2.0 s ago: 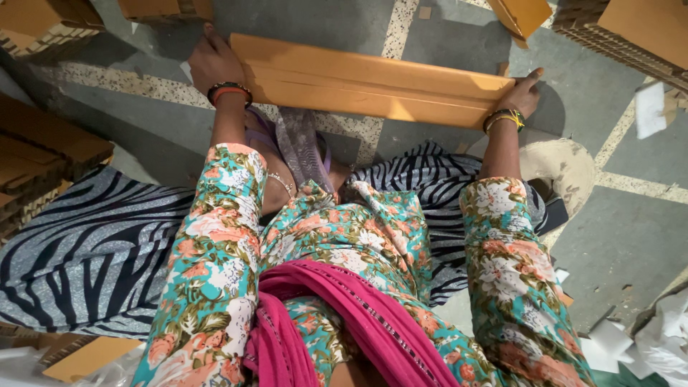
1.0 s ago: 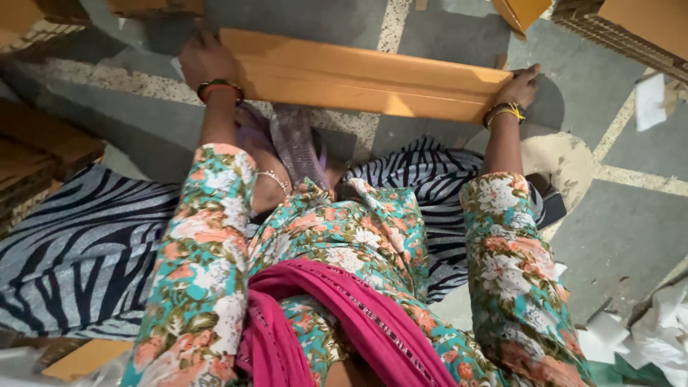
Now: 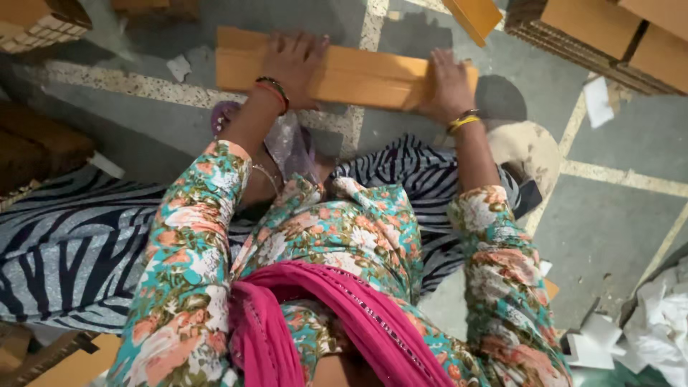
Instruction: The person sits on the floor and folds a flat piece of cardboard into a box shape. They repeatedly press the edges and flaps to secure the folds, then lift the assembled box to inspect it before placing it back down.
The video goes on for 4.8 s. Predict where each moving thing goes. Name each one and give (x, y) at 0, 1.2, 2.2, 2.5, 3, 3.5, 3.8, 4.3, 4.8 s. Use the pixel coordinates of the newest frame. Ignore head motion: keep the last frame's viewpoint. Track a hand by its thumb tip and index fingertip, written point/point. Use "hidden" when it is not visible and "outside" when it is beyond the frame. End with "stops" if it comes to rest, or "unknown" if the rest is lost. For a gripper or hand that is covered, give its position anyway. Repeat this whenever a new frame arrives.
orange-covered honeycomb cardboard block: (346, 75) (351, 71) (349, 69) (331, 68) (329, 75) (344, 82) (343, 82) (349, 75) (350, 69)
left hand: (319, 108)/(322, 40) (335, 104)/(343, 43) (337, 101)/(339, 45) (243, 92)/(223, 17) (236, 98)/(223, 30) (262, 94)/(266, 49) (347, 94)/(348, 53) (343, 94)/(350, 45) (278, 89)/(275, 21)
right hand: (412, 103)/(438, 51) (386, 109)/(397, 48) (367, 98)/(378, 40) (411, 116)/(430, 53) (410, 114)/(423, 58) (388, 123)/(405, 58) (345, 112)/(358, 53) (351, 106)/(359, 44) (409, 109)/(419, 54)

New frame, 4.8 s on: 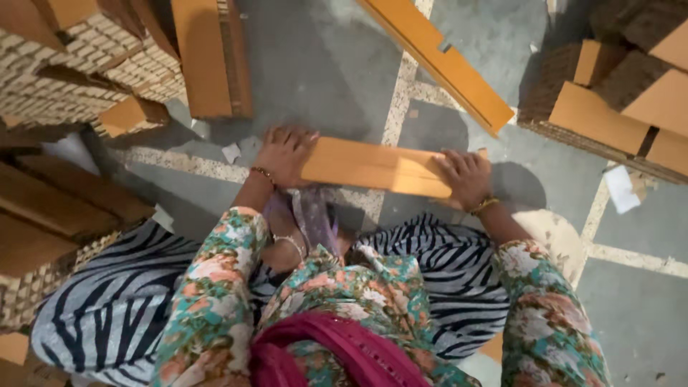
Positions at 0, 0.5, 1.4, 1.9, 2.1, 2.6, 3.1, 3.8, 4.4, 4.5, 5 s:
orange-covered honeycomb cardboard block: (376, 168) (390, 156) (399, 152) (397, 177) (378, 177) (347, 146) (335, 187) (267, 211) hidden (196, 368) (153, 261)
left hand: (313, 185)/(314, 134) (319, 184)/(319, 135) (362, 194)/(371, 153) (371, 200)/(373, 152) (313, 193)/(316, 141) (284, 197)/(290, 150) (317, 191)/(327, 154) (332, 179)/(346, 156) (324, 214)/(245, 158) (336, 235)/(286, 163) (182, 189)/(159, 153)
right hand: (431, 200)/(437, 155) (433, 201)/(438, 158) (375, 200)/(383, 151) (386, 178)/(386, 155) (425, 206)/(438, 156) (435, 205)/(447, 165) (431, 207)/(442, 159) (435, 198)/(435, 200) (391, 230)/(402, 189) (370, 260)/(378, 200) (340, 164)/(330, 136)

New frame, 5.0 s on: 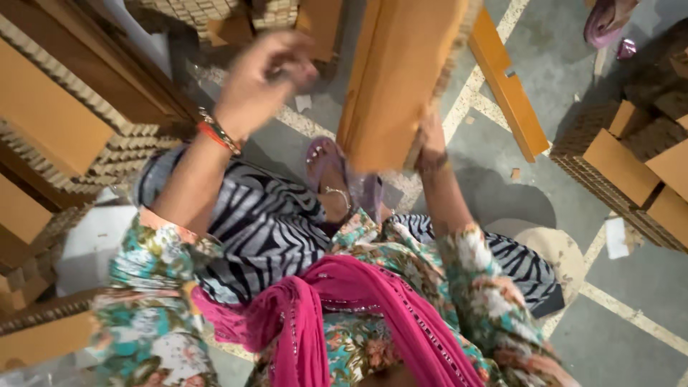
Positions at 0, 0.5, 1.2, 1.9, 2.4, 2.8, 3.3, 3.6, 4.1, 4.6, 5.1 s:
orange-covered honeycomb cardboard block: (406, 70) outside (310, 6) outside stops
grooved honeycomb cardboard block: (645, 190) (645, 190) (645, 190) (645, 190) outside (659, 218) (545, 178) (498, 161) (487, 159) (552, 145) (525, 140)
left hand: (316, 77)/(303, 39) (299, 31)/(285, 10) (314, 60)/(307, 47) (353, 148)/(354, 129) (348, 140)/(355, 119) (344, 141)/(352, 122) (341, 142)/(345, 124) (339, 144)/(345, 125) (340, 146)/(348, 126) (352, 147)/(360, 122) (436, 161)/(465, 85)
right hand: (424, 117)/(415, 93) outside (325, 18)/outside (581, 114)/(609, 96) (619, 156)/(630, 128) (575, 178)/(585, 169) (433, 178)/(439, 153) (374, 166)/(378, 117) (446, 165)/(471, 128) (534, 185)/(539, 148) (514, 187)/(501, 163)

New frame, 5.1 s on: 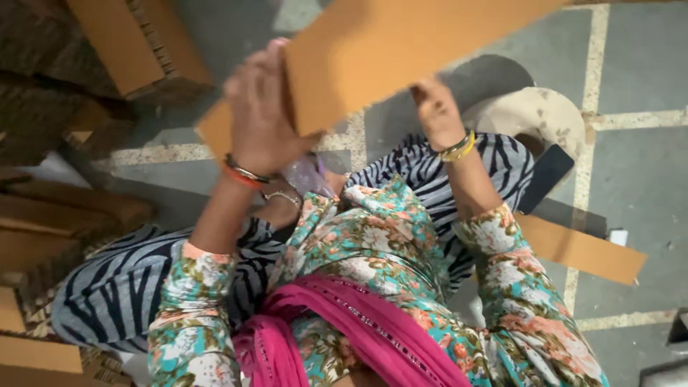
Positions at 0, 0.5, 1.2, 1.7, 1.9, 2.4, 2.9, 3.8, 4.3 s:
grooved honeycomb cardboard block: (382, 54) (354, 59) (335, 83) (336, 92) (337, 87) (340, 88) (336, 83) stops
notched folded orange cardboard cover: outside outside outside outside outside outside (300, 41) (241, 249) (261, 226)
left hand: (321, 125)/(272, 42) (308, 103)/(287, 39) (311, 114)/(318, 54) (335, 94)/(318, 66) (336, 90)/(318, 62) (338, 90)/(321, 63) (355, 148)/(344, 82) (385, 161)/(334, 93) (389, 131)/(369, 85)
right hand: (424, 95)/(402, 72) (356, 184)/(332, 160) (357, 176)/(350, 145) (420, 39)/outside (452, 13)/outside (428, 40)/(433, 44) (364, 155)/(361, 93) (412, 140)/(393, 106) (395, 123)/(383, 108)

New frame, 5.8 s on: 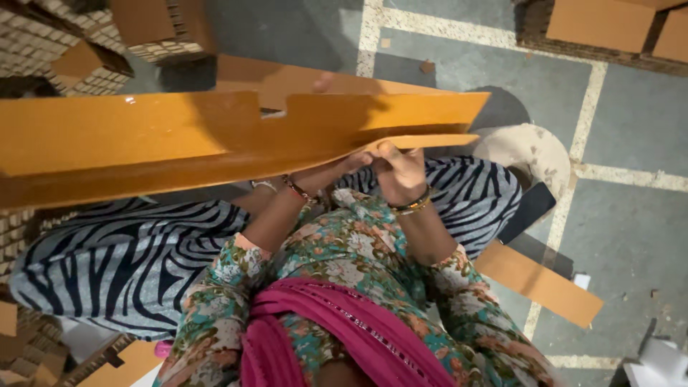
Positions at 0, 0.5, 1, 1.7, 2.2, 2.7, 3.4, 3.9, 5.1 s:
notched folded orange cardboard cover: (269, 138) (305, 151) (297, 216) (308, 157) (335, 155) (356, 149) (367, 154) (375, 129) (415, 141)
left hand: (367, 156)/(369, 138) (372, 185)/(364, 136) (378, 183)/(367, 144) (377, 163)/(354, 115) (396, 161)/(389, 118) (360, 189)/(332, 123) (366, 176)/(354, 134) (303, 170)/(317, 154) (377, 168)/(357, 124)
right hand: (387, 148)/(386, 146) (385, 174)/(379, 151) (364, 179)/(359, 156) (374, 173)/(374, 162) (395, 157)/(379, 138) (393, 170)/(393, 151) (389, 163)/(379, 148) (404, 160)/(398, 163) (392, 159)/(390, 159)

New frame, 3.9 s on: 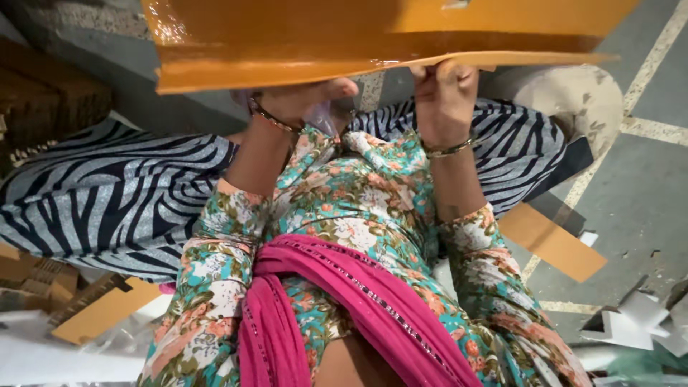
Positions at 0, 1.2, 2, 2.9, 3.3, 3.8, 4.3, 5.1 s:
notched folded orange cardboard cover: (419, 32) (468, 51) (523, 50) (537, 55) (587, 46) (563, 39) (527, 46) (402, 17)
left hand: (327, 80)/(344, 62) (414, 84)/(401, 21) (408, 131)/(399, 85) (378, 104)/(369, 57) (372, 75)/(365, 40) (361, 66)/(349, 48) (358, 64)/(329, 30) (238, 7)/(243, 1)
right hand: (448, 76)/(440, 81) (434, 74)/(432, 74) (431, 119)/(412, 70) (447, 88)/(446, 73) (488, 77)/(471, 44) (505, 65)/(502, 39) (490, 67)/(479, 51) (497, 56)/(490, 33)

